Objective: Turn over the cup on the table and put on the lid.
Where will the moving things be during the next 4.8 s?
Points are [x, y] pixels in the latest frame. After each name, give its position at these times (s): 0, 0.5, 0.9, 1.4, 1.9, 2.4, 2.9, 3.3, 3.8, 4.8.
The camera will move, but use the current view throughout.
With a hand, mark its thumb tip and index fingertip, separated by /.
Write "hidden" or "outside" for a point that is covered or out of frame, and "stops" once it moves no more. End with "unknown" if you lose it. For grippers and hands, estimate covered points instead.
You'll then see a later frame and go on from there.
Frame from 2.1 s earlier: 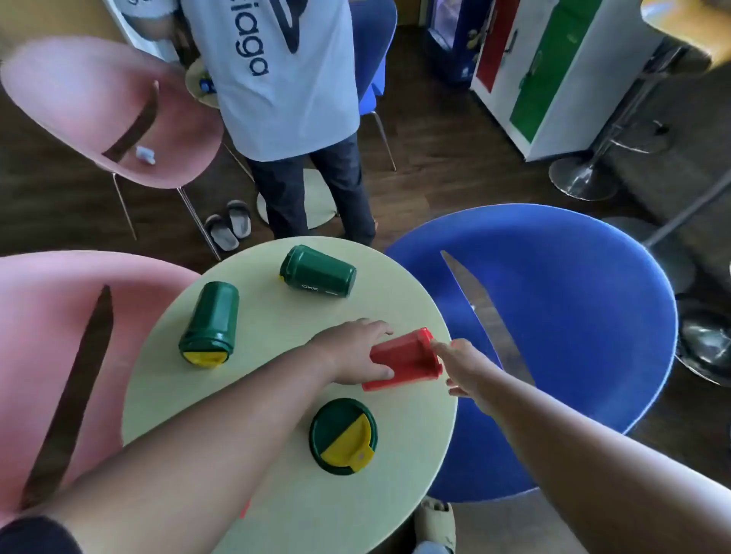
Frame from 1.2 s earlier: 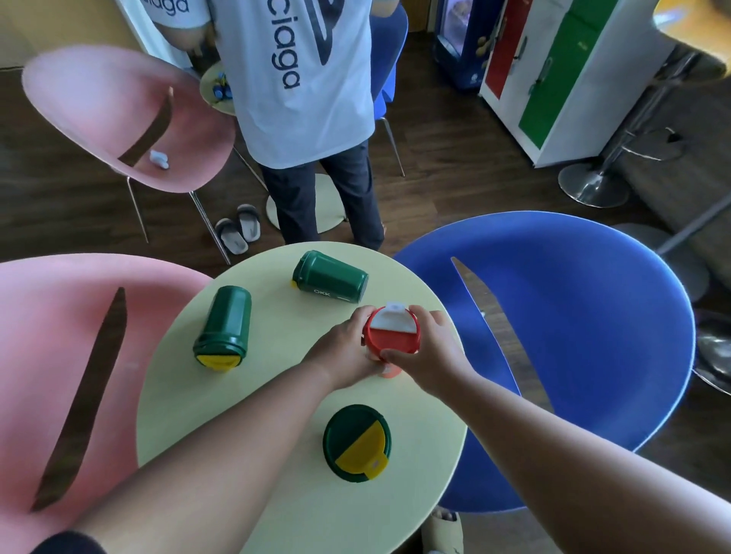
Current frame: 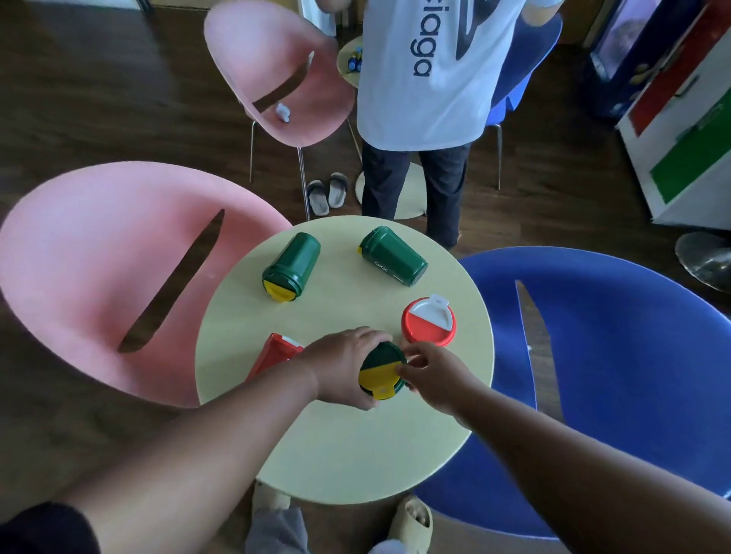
red cup with red and white lid: [273, 358] [273, 358] [273, 358] [264, 362] [298, 334] [298, 339] [306, 343] stops
green cup with green and yellow lid: [291, 267] [291, 267] [291, 267] [291, 267] [291, 267] [291, 267] [287, 262] [282, 263] [292, 276] [314, 261]
left hand: [378, 400]/[390, 335] [369, 381]/[368, 324] [280, 339]/[275, 317] [284, 354]/[297, 319] [291, 368]/[320, 306] [280, 355]/[312, 295] [274, 286]/[271, 261] [280, 265]/[277, 258] [303, 259]/[301, 266] [382, 244]/[372, 235]
right hand: [396, 364]/[401, 353] [400, 358]/[399, 348] [290, 348]/[300, 344] [296, 346]/[296, 358] [291, 360]/[326, 328] [310, 337]/[331, 319] [294, 281]/[306, 260] [292, 273]/[302, 266] [317, 286]/[310, 304] [408, 257]/[417, 246]

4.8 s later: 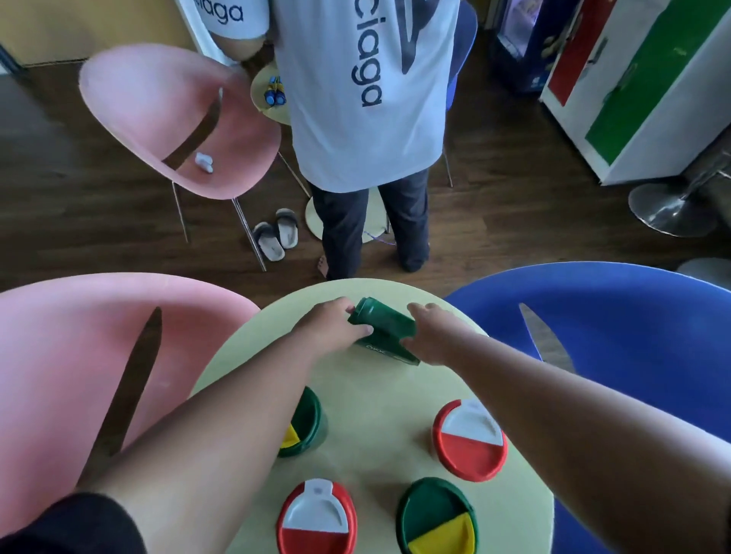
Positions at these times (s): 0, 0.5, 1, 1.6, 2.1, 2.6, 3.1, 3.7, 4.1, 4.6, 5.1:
green cup with green and yellow lid: [302, 423] [302, 423] [302, 423] [302, 423] [291, 435] [307, 416] [320, 408] [329, 407] [332, 406] [324, 413] [324, 408]
green cup with green and yellow lid: [385, 329] [391, 337] [393, 367] [381, 368] [373, 370] [378, 362] [383, 362] [375, 366] [375, 366] [380, 370] [381, 373]
left hand: [372, 327]/[355, 313] [380, 341]/[377, 314] [393, 404]/[387, 364] [381, 396]/[367, 333] [318, 424]/[308, 365] [315, 443]/[321, 372] [330, 440]/[324, 361] [333, 439]/[331, 365] [327, 441]/[336, 364] [322, 441]/[310, 402] outside/[334, 481]
right hand: [408, 335]/[412, 314] [401, 365]/[409, 329] [411, 385]/[408, 335] [393, 365]/[396, 341] [387, 394]/[352, 331] [366, 393]/[375, 323] [392, 401]/[380, 316] [363, 410]/[381, 323] [366, 407]/[379, 321] [391, 403]/[393, 336] [344, 519]/[345, 475]

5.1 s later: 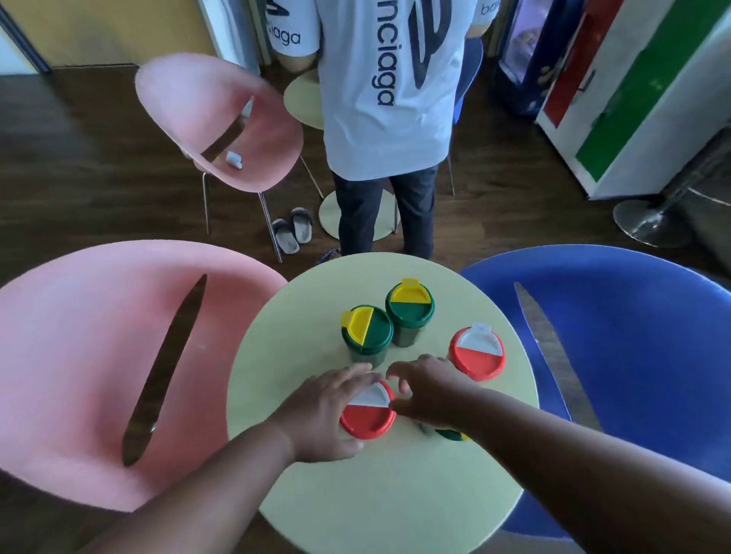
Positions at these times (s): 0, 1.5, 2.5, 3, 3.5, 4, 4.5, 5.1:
green cup with green and yellow lid: [449, 432] [449, 432] [445, 409] [432, 402] [432, 405] [438, 402] stops
red cup with red and white lid: [368, 409] [376, 386] [381, 372] [381, 372] [383, 385] stops
left hand: [365, 441]/[380, 370] [382, 416]/[364, 352] [470, 451]/[442, 380] [447, 433]/[424, 381] [401, 420]/[371, 357] [404, 413]/[378, 355] [439, 389]/[419, 354] [456, 396]/[442, 372]
right hand: [387, 397]/[384, 375] [393, 363]/[392, 354] [480, 438]/[439, 363] [457, 427]/[429, 358] [451, 440]/[422, 361] [457, 431]/[423, 363] [471, 352]/[449, 328] [459, 345]/[478, 334]

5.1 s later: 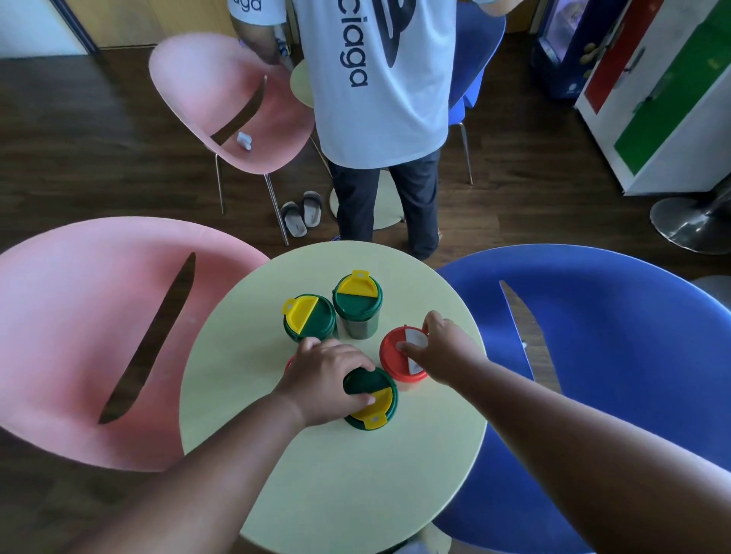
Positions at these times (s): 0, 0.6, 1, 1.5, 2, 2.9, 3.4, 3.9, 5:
red cup with red and white lid: [405, 355] [406, 356] [408, 360] [403, 354] [400, 349] [400, 336] stops
left hand: [374, 394]/[371, 368] [346, 351]/[337, 333] [352, 317]/[345, 274] [367, 322]/[371, 268] [369, 326]/[371, 270] [356, 323]/[348, 256] [332, 336]/[320, 295] [328, 334]/[315, 294] [335, 408]/[304, 349]
right hand: [397, 342]/[423, 333] [399, 348]/[415, 323] [385, 333]/[398, 307] [380, 364]/[402, 313] [402, 381]/[398, 316] [399, 368]/[400, 297] [400, 367]/[402, 302] [393, 370]/[401, 300] [358, 422]/[387, 366]

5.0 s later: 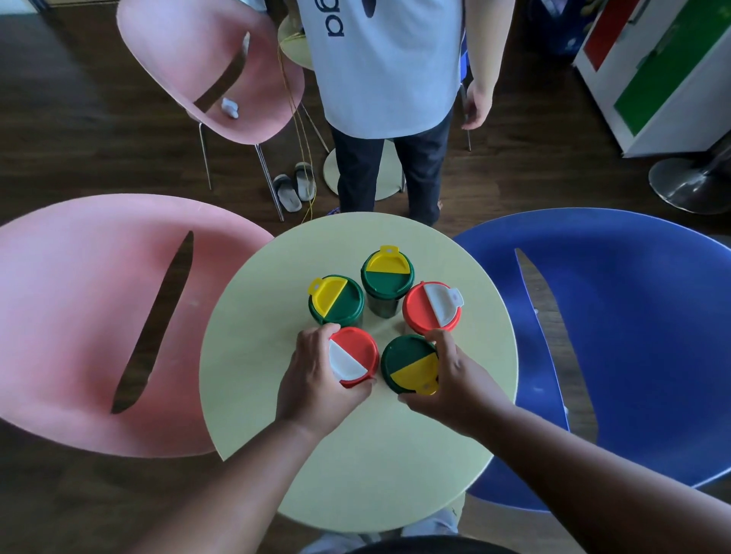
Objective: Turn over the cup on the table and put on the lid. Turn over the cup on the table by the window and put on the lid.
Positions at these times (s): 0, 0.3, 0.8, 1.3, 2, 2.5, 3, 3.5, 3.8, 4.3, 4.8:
left hand: [372, 386]/[336, 327] [374, 386]/[338, 328] [343, 314]/[329, 274] [348, 312]/[332, 276] [340, 305]/[323, 271] [416, 358]/[413, 340] outside unknown
right hand: [400, 398]/[424, 340] [398, 395]/[426, 341] [398, 391]/[426, 336] [396, 390]/[423, 332] [408, 376]/[431, 336] [478, 393]/[499, 372] outside unknown

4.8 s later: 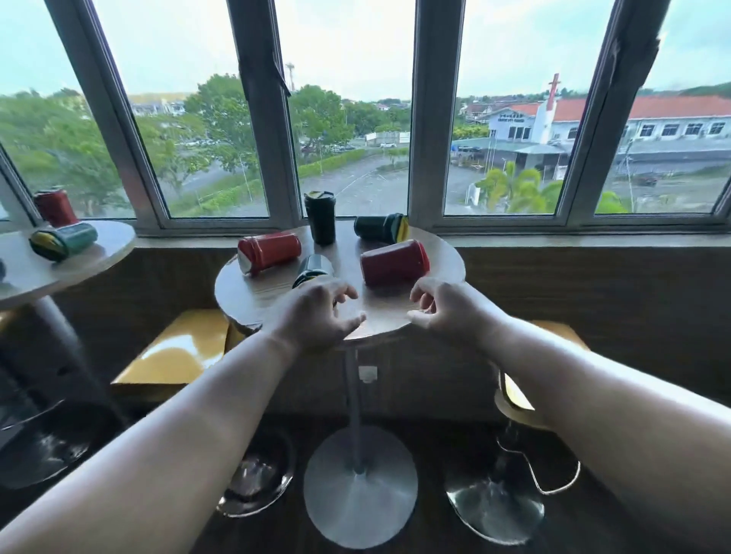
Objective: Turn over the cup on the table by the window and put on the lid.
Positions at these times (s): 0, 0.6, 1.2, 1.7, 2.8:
dark green cup with green and yellow lid: [313, 272] [316, 280] [307, 263] [301, 259] [313, 235]
left hand: [364, 316]/[355, 301] [321, 285]/[310, 267] [307, 255]/[308, 247] [309, 225]/[295, 241] [415, 239]/[409, 226]
right hand: [409, 316]/[413, 304] [323, 280]/[320, 261] [314, 258]/[309, 249] [310, 231]/[318, 245] [414, 239]/[417, 243]

